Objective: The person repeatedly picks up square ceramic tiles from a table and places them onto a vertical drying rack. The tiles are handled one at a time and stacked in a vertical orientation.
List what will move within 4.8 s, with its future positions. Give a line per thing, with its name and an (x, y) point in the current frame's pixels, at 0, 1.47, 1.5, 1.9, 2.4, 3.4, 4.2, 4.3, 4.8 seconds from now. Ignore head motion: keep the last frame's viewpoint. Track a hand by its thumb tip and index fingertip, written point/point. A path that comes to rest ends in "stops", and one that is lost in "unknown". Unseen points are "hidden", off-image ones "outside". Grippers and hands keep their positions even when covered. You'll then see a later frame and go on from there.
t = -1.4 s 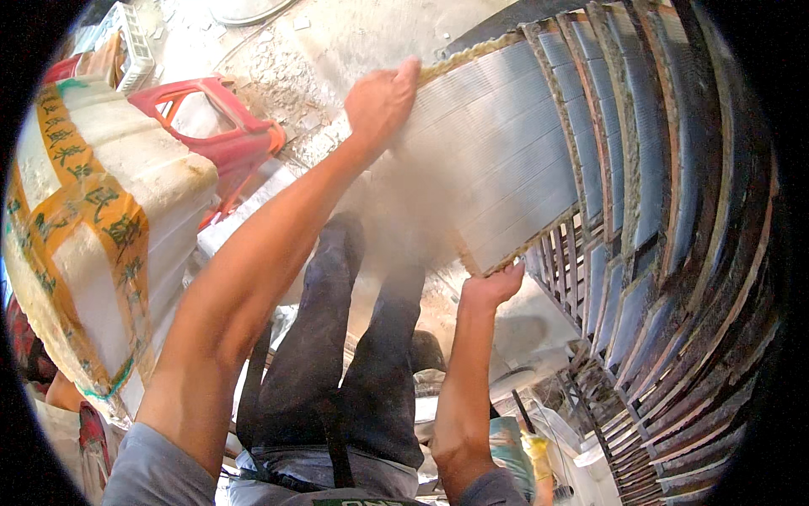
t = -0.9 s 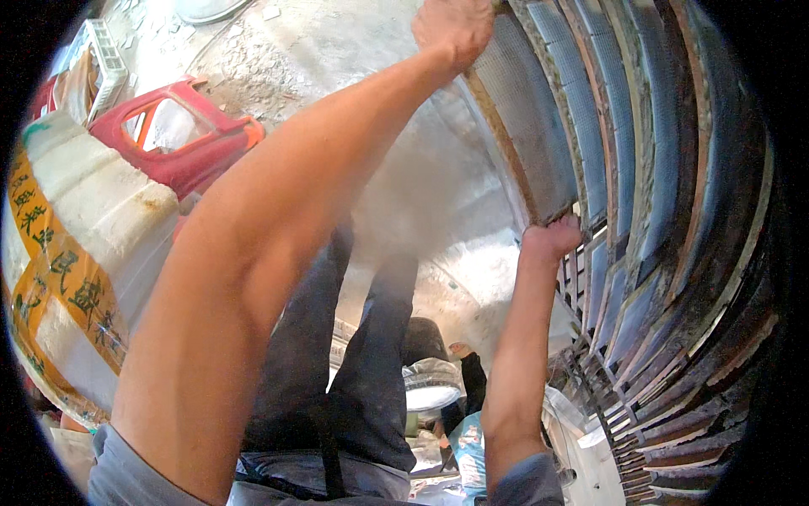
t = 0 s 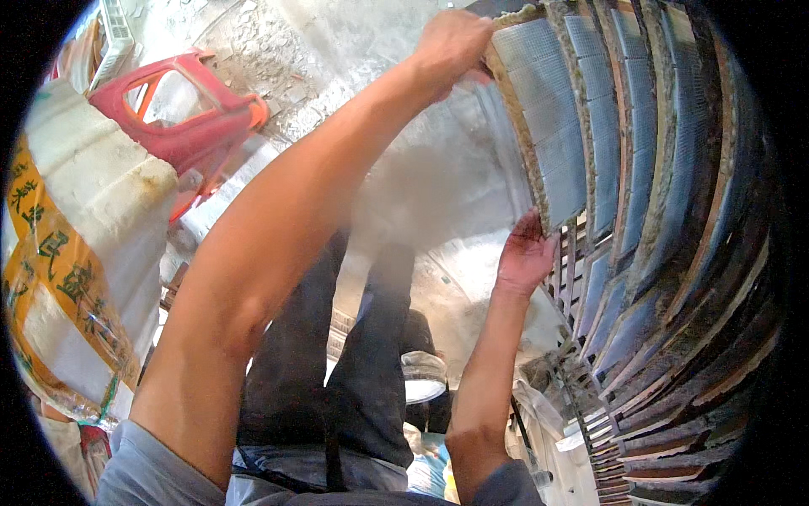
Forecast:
square board of white mosaic tiles: (544, 120) (636, 222) stops
left hand: (492, 20)/(493, 42) (286, 340)/(302, 326) (283, 353)/(298, 338) (290, 407)/(304, 400) (280, 409)/(284, 399) (248, 374)/(251, 369) (233, 369)/(240, 367) (235, 370)/(241, 369) (247, 384)/(250, 376)
right hand: (560, 233)/(548, 212) (458, 300)/(436, 294) (460, 302)/(440, 296) (447, 294)/(435, 288) (251, 397)/(253, 382) (232, 385)/(225, 386) (234, 380)/(230, 381) (237, 378)/(233, 379) (226, 374)/(220, 376)

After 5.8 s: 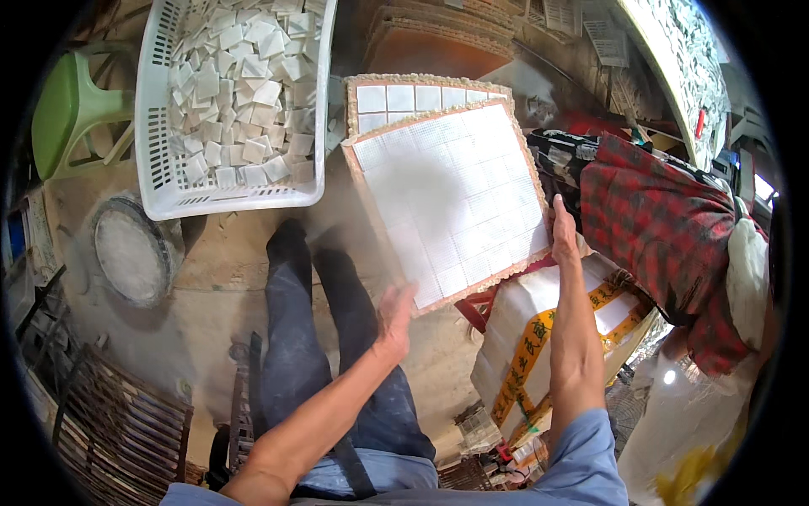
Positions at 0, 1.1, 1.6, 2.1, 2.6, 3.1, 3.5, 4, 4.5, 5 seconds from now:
square board of white mosaic tiles: (449, 202) (362, 383) (394, 443) (359, 429) (309, 438) (297, 439) (295, 439) (290, 436) (297, 442) (292, 437)
left hand: (416, 287)/(413, 287) (248, 379)/(263, 371) (372, 405)/(357, 398) (402, 387)/(387, 374) (348, 404)/(339, 390) (334, 414)/(325, 402) (329, 420)/(325, 407) (331, 429)/(324, 421) (322, 433)/(319, 426) (321, 435)/(311, 430)
right hand: (560, 196)/(549, 218) (400, 419)/(374, 421) (336, 452)/(318, 450) (257, 415)/(253, 397) (211, 404)/(221, 392) (205, 395)/(211, 388) (216, 412)/(224, 398) (224, 421)/(229, 417) (224, 416)/(232, 413) (225, 423)/(231, 419)

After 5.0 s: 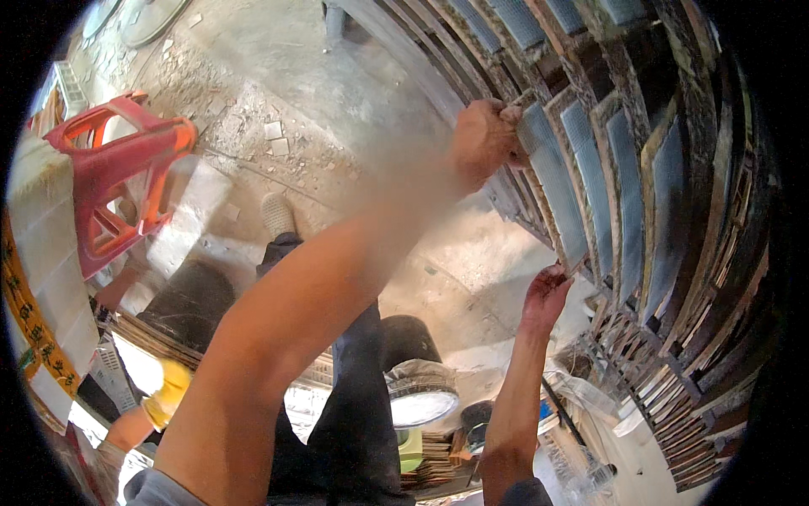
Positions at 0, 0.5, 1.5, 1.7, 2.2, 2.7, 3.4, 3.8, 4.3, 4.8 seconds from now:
square board of white mosaic tiles: (552, 183) (558, 177) (574, 188) stops
square board of white mosaic tiles: (168, 379) (168, 379) (168, 379) (168, 379) (168, 379) (168, 379) (169, 382) (172, 387) (172, 390) (217, 396)
left hand: (519, 108)/(521, 129) (525, 104)/(520, 126) (260, 410)/(275, 398) (242, 418)/(256, 407) (239, 396)/(245, 384) (215, 420)/(211, 423) (210, 418)/(212, 412) (193, 422)/(204, 410) (208, 427)/(218, 412) (245, 435)/(261, 428)
right hand: (574, 278)/(564, 268) (582, 272)/(568, 253) (419, 347)/(415, 343) (308, 368)/(313, 367) (138, 366)/(127, 344) (182, 352)/(184, 331) (205, 370)/(218, 368) (169, 370)/(191, 354) (154, 377)/(170, 359) (282, 365)/(299, 350)

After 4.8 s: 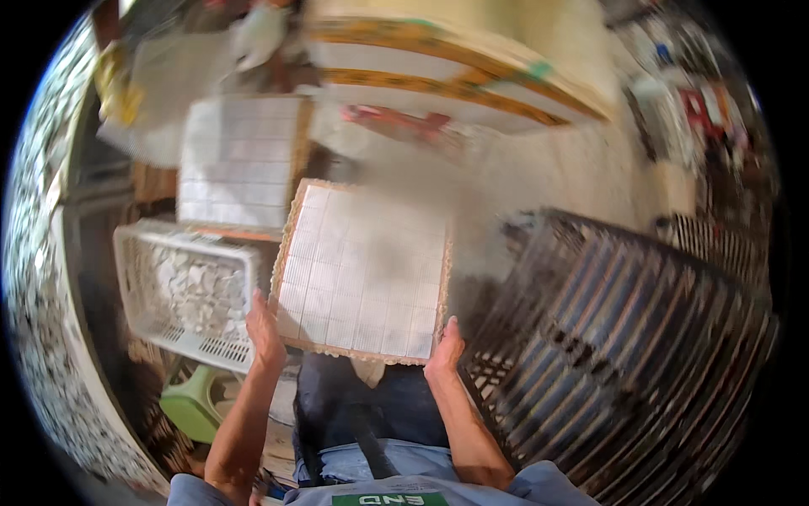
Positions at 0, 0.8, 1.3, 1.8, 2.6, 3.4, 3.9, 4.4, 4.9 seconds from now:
square board of white mosaic tiles: (364, 272) (497, 262) (517, 259) (538, 265) (547, 271) (557, 270) (560, 274) stops
left hand: (257, 292)/(271, 304) (476, 192)/(455, 199) (525, 193)/(507, 194) (561, 207)/(543, 205) (586, 216)/(569, 218) (574, 220)/(566, 231) (577, 227)/(569, 232) stops
right hand: (456, 318)/(439, 317) (483, 343)/(475, 326) (492, 324)/(486, 310) (521, 321)/(518, 310) (532, 325)/(527, 317) (526, 321)/(523, 315) (533, 322)/(530, 316) stops

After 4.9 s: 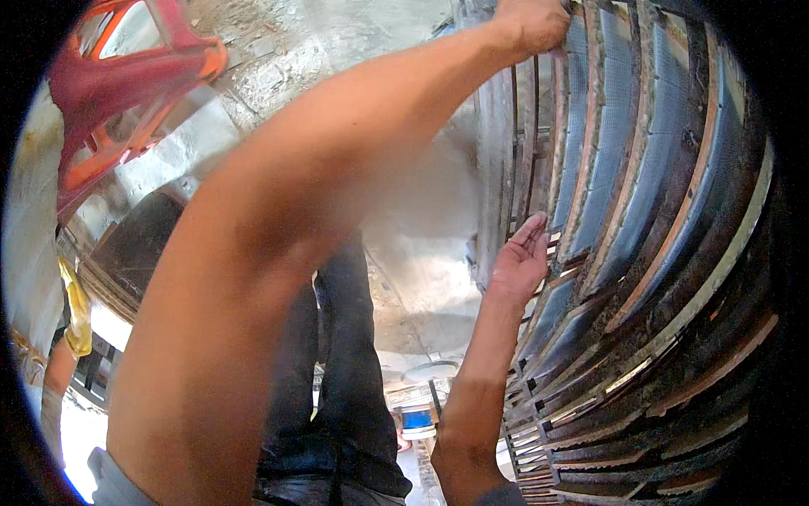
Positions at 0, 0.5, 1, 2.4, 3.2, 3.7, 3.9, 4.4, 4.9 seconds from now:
square board of white mosaic tiles: (574, 126) (574, 133) (579, 155) stops
square board of white mosaic tiles: hidden hidden (120, 313) (120, 313) (120, 316) (121, 318) (123, 317) (127, 320) (210, 399)
left hand: (567, 13)/(556, 22) (564, 12)/(551, 37) (298, 279)/(310, 278) (152, 362)/(145, 358) (146, 359)/(138, 352) (135, 357)/(142, 347) (128, 357)/(141, 346) (133, 363)/(146, 349) (185, 424)/(199, 415)
right hand: (550, 240)/(544, 222) (550, 236)/(540, 217) (415, 297)/(398, 288) (163, 339)/(165, 310) (166, 340)/(164, 312) (152, 342)/(162, 313) (138, 329)/(161, 307) (134, 318)/(153, 300) (310, 412)/(309, 397)

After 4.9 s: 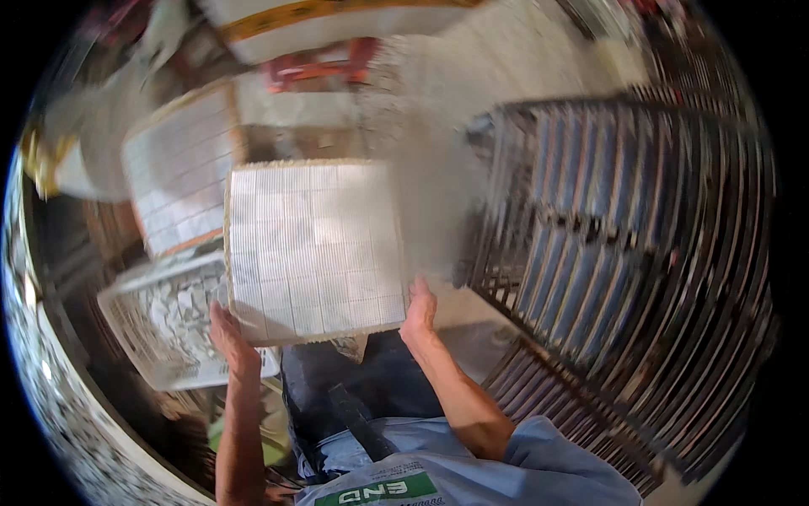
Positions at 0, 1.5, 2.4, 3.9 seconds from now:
square board of white mosaic tiles: (316, 250) (481, 266) (503, 275) (516, 278)
left hand: (212, 309)/(235, 307) (483, 208)/(470, 212) (523, 209)/(516, 211) (525, 211)/(518, 219)
right hand: (421, 273)/(405, 278) (462, 329)/(456, 316) (501, 321)/(498, 311) (501, 308)/(499, 302)

